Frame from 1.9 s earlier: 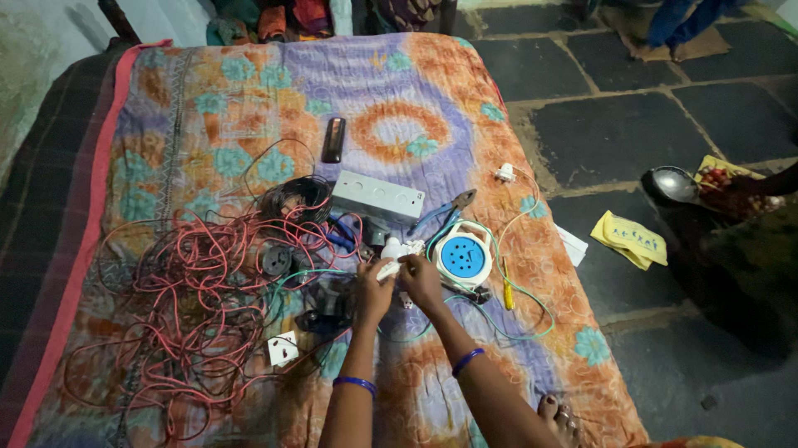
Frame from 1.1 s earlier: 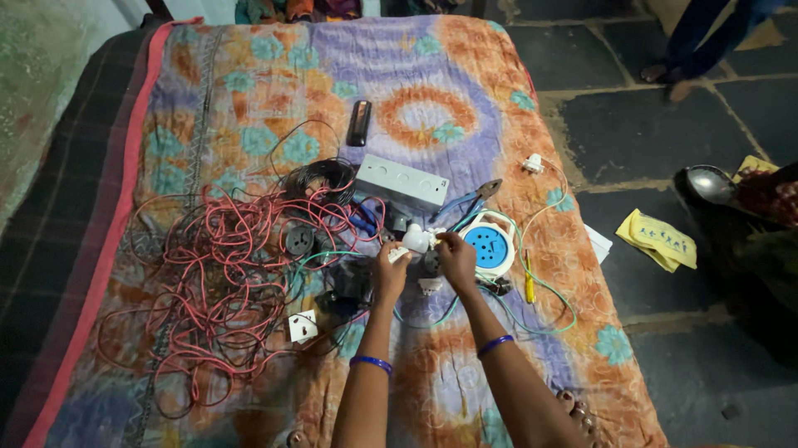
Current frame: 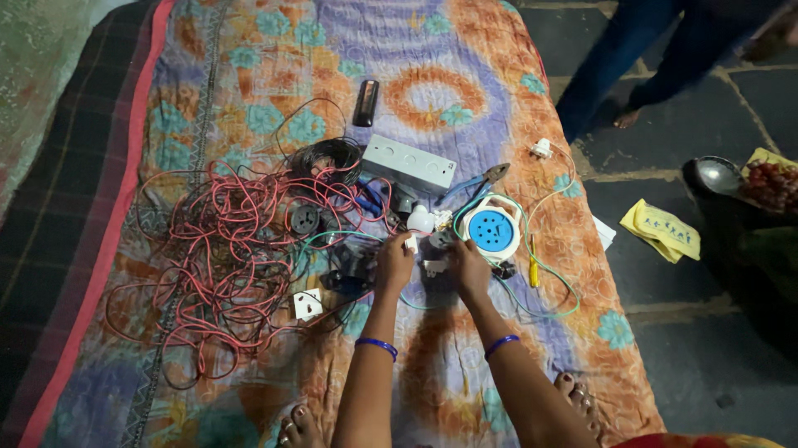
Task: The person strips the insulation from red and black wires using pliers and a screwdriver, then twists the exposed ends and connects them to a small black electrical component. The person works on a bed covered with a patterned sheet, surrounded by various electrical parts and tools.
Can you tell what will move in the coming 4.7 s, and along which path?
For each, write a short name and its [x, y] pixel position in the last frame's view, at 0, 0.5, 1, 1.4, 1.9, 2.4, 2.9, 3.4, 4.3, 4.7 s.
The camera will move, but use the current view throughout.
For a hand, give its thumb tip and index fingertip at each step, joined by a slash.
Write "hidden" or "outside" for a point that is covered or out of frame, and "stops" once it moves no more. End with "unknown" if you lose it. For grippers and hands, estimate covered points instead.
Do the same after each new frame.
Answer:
yellow-handled screwdriver: [534, 270] [534, 270] [529, 230] [454, 197] [410, 177] [391, 221] [407, 267] stops
long red wire: [372, 205] [384, 213] [381, 226] [354, 217] [261, 212] [264, 227] [341, 164] [360, 165] [386, 166] [387, 163]
left hand: [411, 249]/[409, 234] [396, 233]/[393, 226] [385, 226]/[382, 223] [356, 224]/[353, 221] [256, 218]/[259, 211] [265, 231]/[264, 227] [343, 164]/[342, 157] [355, 170]/[354, 165] [381, 170]/[379, 164] [376, 167]/[376, 162]
right hand: [451, 255]/[452, 248] [532, 236]/[549, 234] [524, 215]/[540, 224] [451, 203]/[462, 198] [402, 162]/[406, 173] [399, 215]/[396, 215] [406, 210]/[412, 199] [378, 174]/[375, 165] [399, 166]/[398, 162] [403, 162]/[401, 167]

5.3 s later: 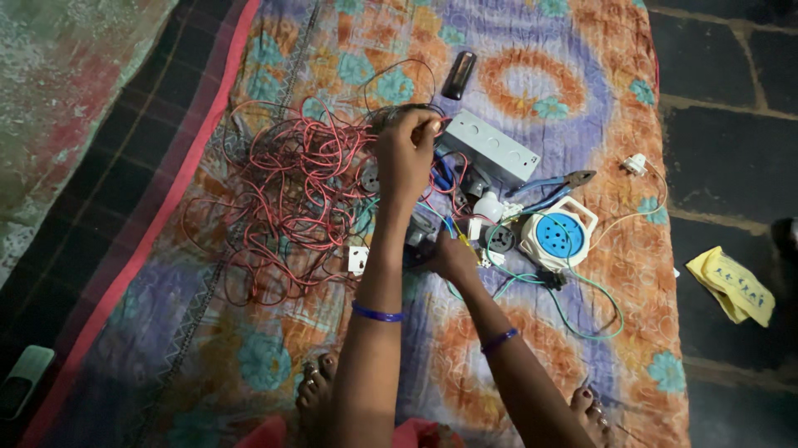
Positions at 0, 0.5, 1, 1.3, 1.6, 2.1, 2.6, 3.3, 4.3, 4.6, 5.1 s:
blue-handled wire stripper: [425, 259] [474, 229] [509, 165] [517, 158] [507, 134] [520, 143] [500, 166] [507, 165] [521, 158] [525, 154] [529, 154]
long red wire: [441, 123] [444, 116] [491, 160] [494, 164] [484, 148] [503, 140] [473, 119] [481, 129] [487, 127] stops
left hand: [436, 122]/[434, 117] [433, 126]/[437, 122] [498, 180]/[498, 154] [495, 174]/[493, 165] [493, 151]/[479, 154] [509, 144]/[503, 140] [471, 114]/[476, 106] [484, 135]/[485, 124] [487, 130]/[486, 123] [491, 134]/[489, 128] [494, 131]/[491, 124]
right hand: [422, 268]/[446, 241] [469, 203]/[471, 196] [514, 168]/[513, 155] [513, 161]/[521, 137] [476, 202]/[547, 115] [469, 189]/[533, 131] [479, 191]/[514, 141] [487, 204]/[520, 144] [506, 195]/[533, 142] [508, 192]/[537, 141] [517, 188]/[542, 150]

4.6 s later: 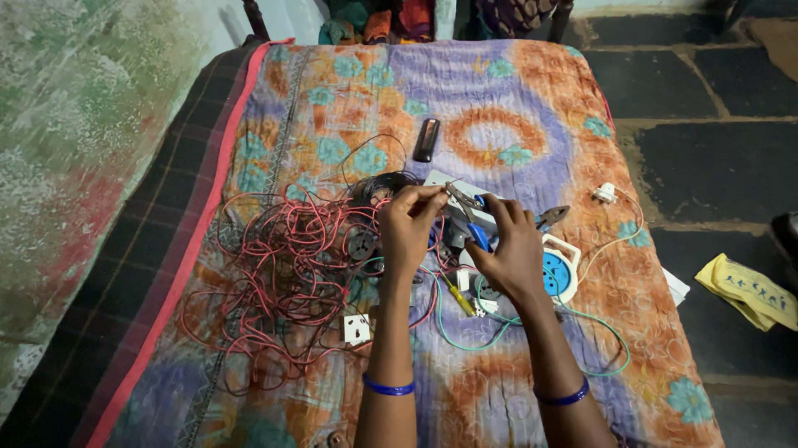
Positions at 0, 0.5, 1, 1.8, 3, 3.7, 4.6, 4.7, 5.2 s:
blue-handled wire stripper: [470, 212] [474, 211] [472, 208] [472, 208] [475, 207] [474, 209] [470, 217] [471, 217] [466, 290]
right hand: [470, 244]/[486, 194] [478, 240]/[492, 202] [476, 242]/[495, 187] [474, 236]/[493, 194] [476, 235]/[491, 201] [477, 235]/[491, 202] [471, 240]/[481, 210] [471, 238]/[483, 206] [456, 304]/[463, 278]

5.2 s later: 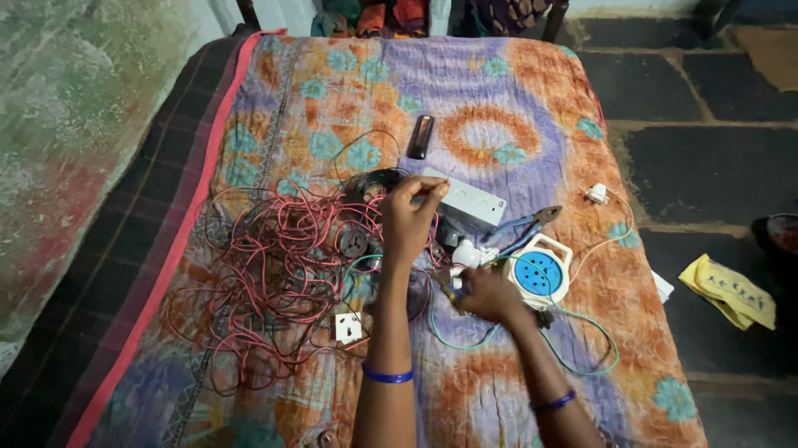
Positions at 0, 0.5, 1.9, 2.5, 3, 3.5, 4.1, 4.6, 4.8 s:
blue-handled wire stripper: [464, 291] [435, 309] [487, 212] stops
right hand: [454, 305]/[460, 279] [439, 323]/[455, 292] [483, 246]/[505, 196] [487, 247]/[507, 195] [489, 246]/[507, 199] [487, 243]/[513, 195] stops

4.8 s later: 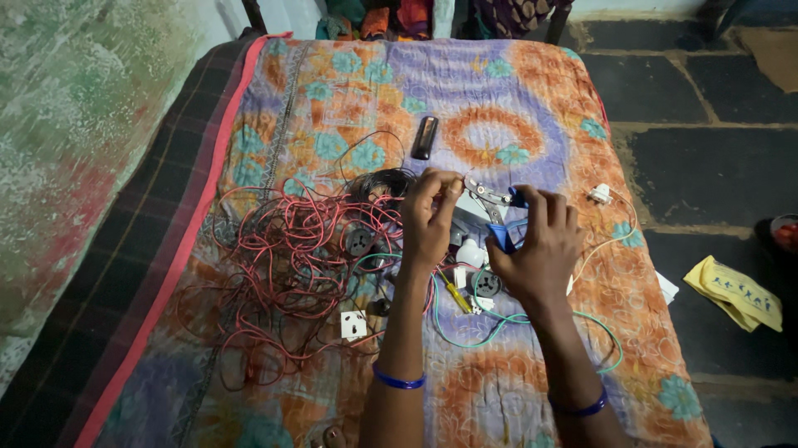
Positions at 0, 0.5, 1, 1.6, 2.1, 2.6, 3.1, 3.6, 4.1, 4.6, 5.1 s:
blue-handled wire stripper: [491, 207] [492, 209] [493, 204] [492, 208] [500, 210] [485, 203] [459, 240] [435, 210] stops
long red wire: [459, 182] [457, 183] [458, 182] [459, 182] [463, 183] [448, 178] [383, 172] [395, 181] stops
left hand: [458, 182]/[459, 185] [452, 184]/[459, 185] [453, 183]/[457, 185] [457, 184]/[459, 193] [464, 186]/[461, 188] [464, 187]/[465, 190] [367, 155]/[376, 162] [387, 164]/[394, 172] stops
right hand: [491, 239]/[519, 190] [493, 238]/[510, 199] [491, 237]/[518, 185] [490, 238]/[520, 192] [501, 238]/[505, 206] [478, 227]/[488, 203] [453, 259]/[468, 220] [438, 241]/[465, 183] [436, 236]/[463, 181] [437, 233]/[463, 185] [438, 232]/[466, 191]

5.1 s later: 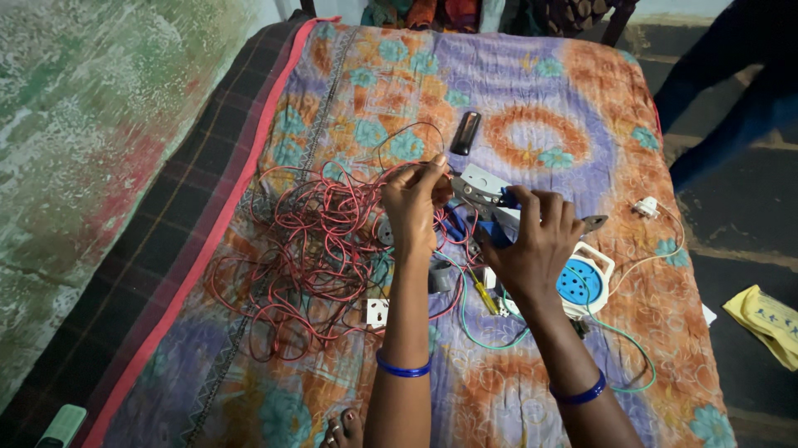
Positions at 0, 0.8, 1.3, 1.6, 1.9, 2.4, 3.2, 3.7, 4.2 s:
right hand: [481, 229]/[515, 190] [494, 234]/[526, 183] [495, 230]/[525, 184] [496, 225]/[523, 187] [501, 223]/[524, 185] [500, 224]/[526, 185] [498, 227]/[524, 191] stops

